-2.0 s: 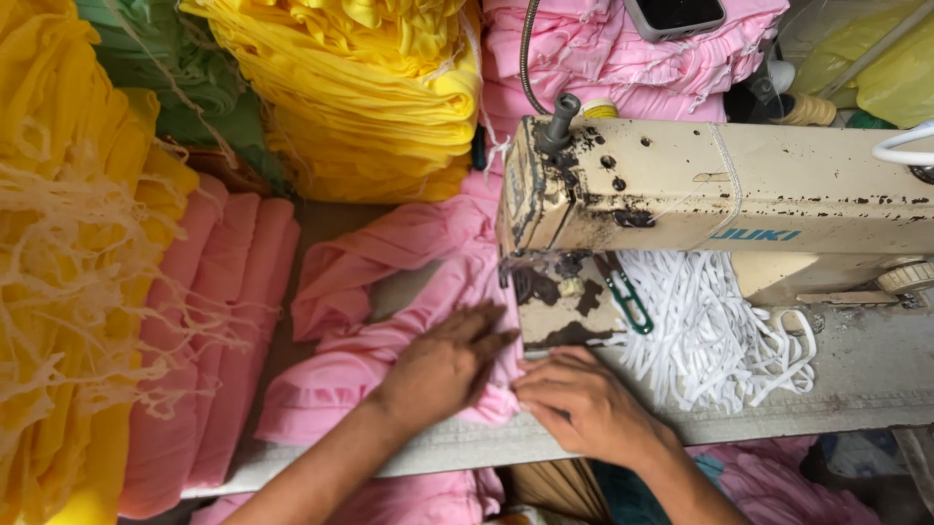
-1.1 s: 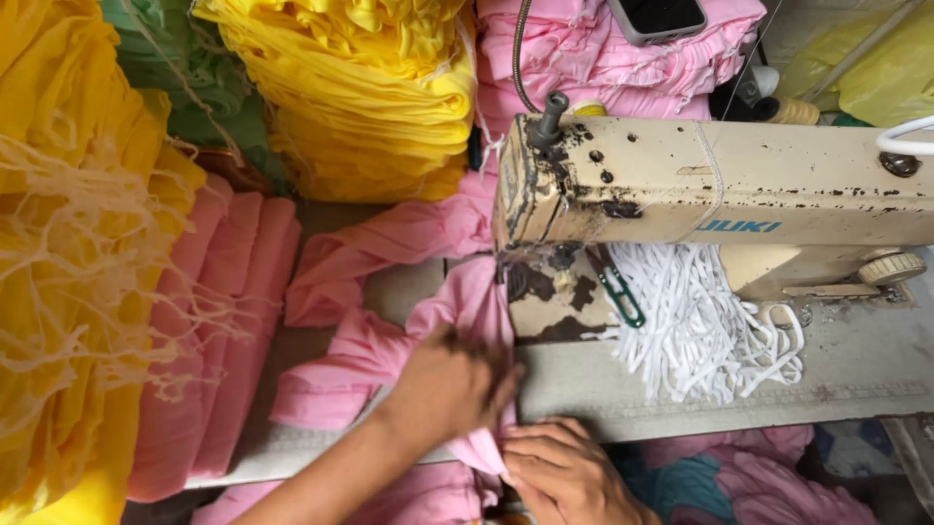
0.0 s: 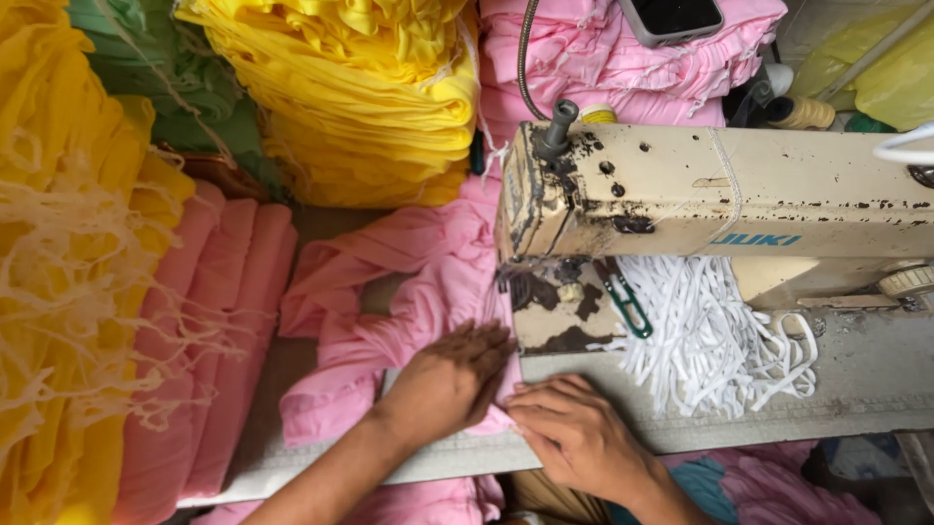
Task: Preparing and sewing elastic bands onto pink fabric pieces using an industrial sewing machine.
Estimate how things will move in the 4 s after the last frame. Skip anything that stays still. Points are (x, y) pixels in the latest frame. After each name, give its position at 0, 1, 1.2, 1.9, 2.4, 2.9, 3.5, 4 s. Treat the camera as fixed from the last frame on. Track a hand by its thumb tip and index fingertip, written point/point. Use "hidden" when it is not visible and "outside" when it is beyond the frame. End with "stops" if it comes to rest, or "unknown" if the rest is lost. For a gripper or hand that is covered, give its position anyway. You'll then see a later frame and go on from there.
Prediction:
pink fabric piece: (409, 321) (386, 276) stops
pink fabric piece: (409, 503) (409, 503) (409, 503) outside outside outside (507, 419) (516, 411)
left hand: (504, 372)/(517, 338) outside outside/(424, 521) outside outside outside (484, 295)/(487, 283) (489, 281)/(492, 264)

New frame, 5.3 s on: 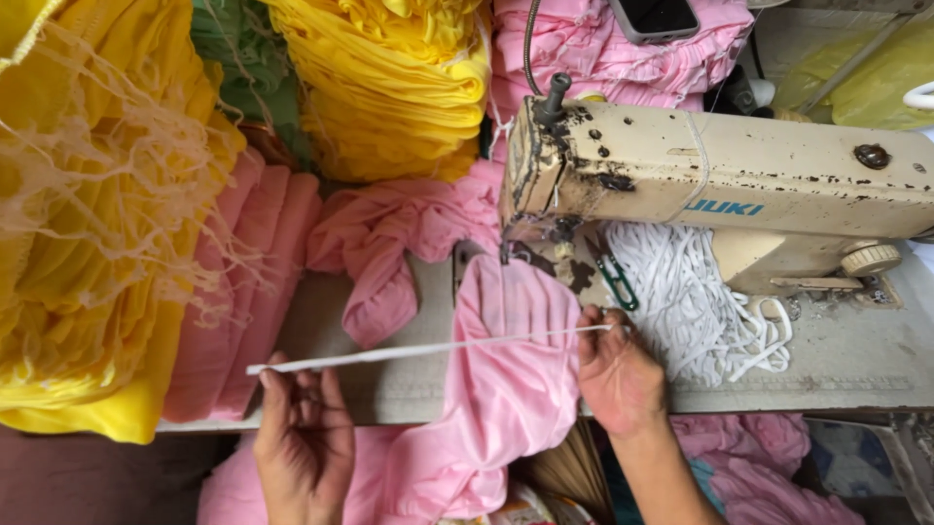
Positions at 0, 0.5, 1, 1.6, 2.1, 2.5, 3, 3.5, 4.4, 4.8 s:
pink fabric piece: (499, 379) (499, 379) (499, 379) (499, 379) (508, 348) (507, 335) (502, 336) (509, 338) (460, 334) (451, 318)
white elastic band: (430, 347) (462, 407) (457, 384) (481, 299) (483, 290) (475, 264) (484, 263) hidden hidden (481, 248)
green thread snips: (614, 277) (614, 277) (614, 277) (614, 277) (614, 277) (614, 277) (614, 277) (614, 277) (608, 275) (583, 270)
left hand: (272, 378)/(275, 368) (474, 395)/(478, 345) (481, 368)/(494, 338) (500, 277)/(494, 276) (497, 285)/(497, 268) (481, 282)/(500, 275) (490, 275)/(498, 270) (540, 286)/(518, 241) (499, 288)/(507, 276) (489, 284)/(499, 273)
right hand: (613, 332)/(609, 323) (496, 392)/(488, 382) (491, 365)/(493, 354) (518, 288)/(515, 280) (512, 291)/(509, 274) (536, 280)/(516, 284) (536, 276)/(514, 273) (735, 265)/(746, 259) (595, 277)/(605, 253) (593, 262)/(596, 252)

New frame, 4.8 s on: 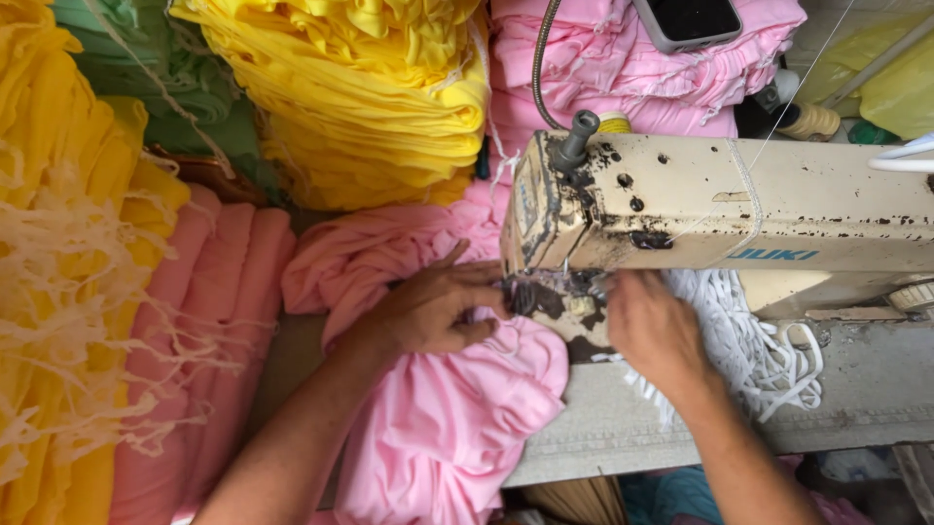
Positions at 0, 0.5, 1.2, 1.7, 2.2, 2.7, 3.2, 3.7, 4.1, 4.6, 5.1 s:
pink fabric piece: (452, 408) (452, 399) (472, 431) (477, 432) (454, 389) (413, 390) (401, 390) (400, 417) (387, 398) (415, 396) (440, 362)
white elastic band: (504, 347) (504, 347) (504, 347) (504, 347) (504, 347) (504, 347) (522, 372) (509, 351) (500, 336) hidden hidden
green thread snips: (594, 303) (558, 298) (600, 325) (546, 326) (629, 310) (641, 334) stops
left hand: (492, 331)/(502, 317) (498, 321)/(518, 312) (501, 323)/(493, 307) (488, 320)/(482, 308) (550, 512)/(523, 475) (340, 426)/(363, 390) (520, 454)/(480, 472) outside/(527, 487) (483, 413)/(516, 377) (475, 338)/(498, 317) (467, 412)/(472, 392)
right hand: (606, 294)/(607, 281) (548, 302)/(561, 295) (599, 337)/(601, 319) (545, 344)/(540, 321) (605, 321)/(629, 280) (508, 455)/(509, 454) (544, 475)/(536, 475) (531, 484)/(515, 449) (520, 493)/(508, 492) (524, 382)/(506, 383) (511, 402)/(501, 357)

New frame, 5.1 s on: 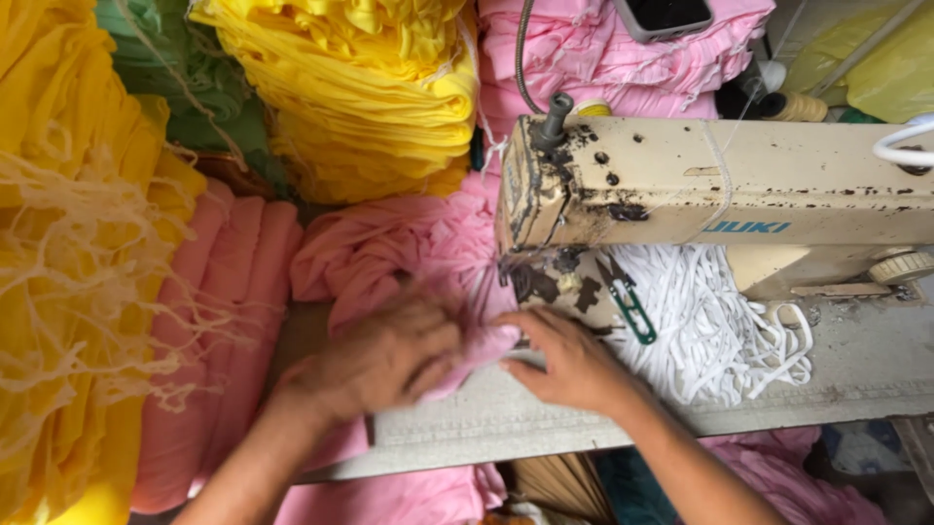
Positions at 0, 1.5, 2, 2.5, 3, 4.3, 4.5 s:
pink fabric piece: (438, 335) (406, 392) (380, 363) (429, 305) (380, 356) (384, 359) (383, 323)
white elastic band: hidden hidden (498, 423) hidden hidden (490, 402) (490, 366)
left hand: (459, 371)/(465, 355) (529, 506)/(525, 473) (490, 373)/(514, 350) (442, 322)/(469, 316) (521, 390)/(518, 361) (492, 363)/(513, 343) (470, 339)/(496, 317)
right hand: (505, 372)/(495, 330) (538, 457)/(517, 441) (517, 433)/(504, 432) (505, 325)/(496, 323) (487, 449)/(497, 439) (519, 416)/(508, 416) (516, 372)/(504, 371)

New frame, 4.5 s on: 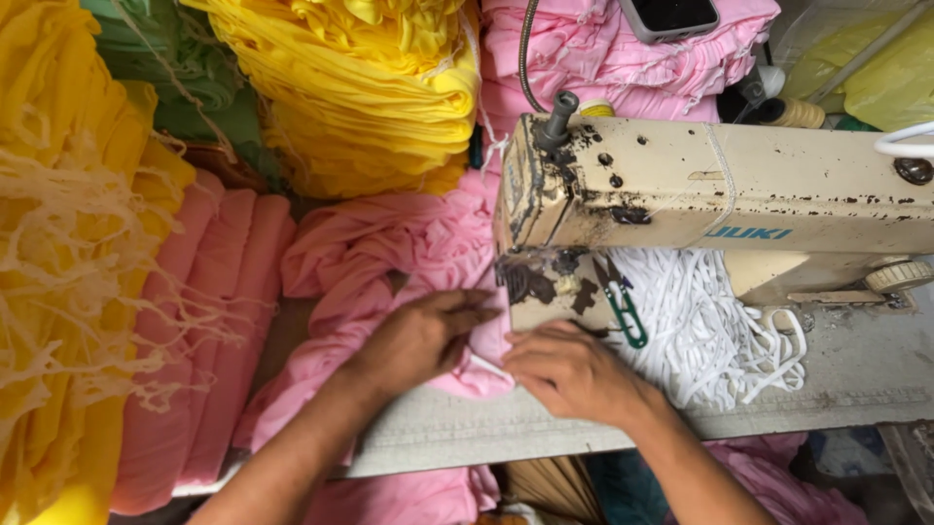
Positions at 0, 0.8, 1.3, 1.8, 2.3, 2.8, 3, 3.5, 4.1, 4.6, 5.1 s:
pink fabric piece: (379, 321) (398, 372) (398, 372) (386, 345) (381, 313) (388, 377) (391, 373) (407, 362) (395, 337) (384, 315) (394, 279)
white elastic band: (489, 367) (509, 363) hidden hidden hidden hidden hidden hidden hidden hidden hidden
left hand: (469, 339)/(496, 317) (528, 472)/(521, 449) (532, 467)/(504, 448) (496, 368)/(516, 344) (443, 376)/(451, 360) (492, 356)/(522, 315) (483, 361)/(526, 325) (494, 324)/(504, 299) (485, 371)/(514, 347) (476, 335)/(505, 317) (448, 309)/(454, 309)
right hand: (514, 373)/(503, 372) (538, 427)/(536, 447) (535, 464)/(525, 460) (523, 408)/(514, 408) (516, 341)/(492, 319) (514, 484)/(509, 481) (528, 480)/(523, 485) (523, 434)/(525, 440) (511, 428)/(509, 430) (504, 381)/(494, 372) (462, 416)/(454, 347)

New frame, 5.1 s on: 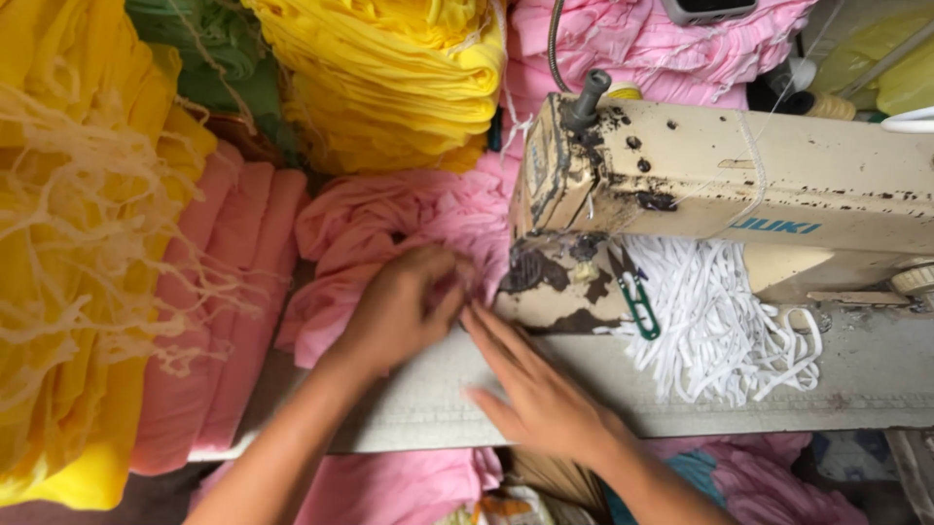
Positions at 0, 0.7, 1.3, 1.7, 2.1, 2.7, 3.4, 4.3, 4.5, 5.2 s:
pink fabric piece: (409, 260) (386, 281) stops
pink fabric piece: (387, 487) outside outside outside (521, 417) (518, 379) (512, 398) stops
white elastic band: hidden hidden hidden hidden hidden (656, 255) (544, 403) (503, 416) (500, 475) (492, 416)
left hand: (462, 291)/(468, 291) (468, 514)/(446, 501) outside outside (503, 327)/(508, 310) (494, 238)/(501, 230) (496, 434)/(513, 422) (379, 379)/(387, 371) (475, 413)/(480, 374) (504, 338)/(509, 325)
right hand: (471, 398)/(466, 329) outside/(452, 472) (491, 499)/(486, 476) outside (581, 308)/(589, 299) (641, 253)/(647, 249) (572, 394)/(559, 384) (628, 366)/(627, 357) (525, 411)/(513, 400) (517, 336)/(509, 326)

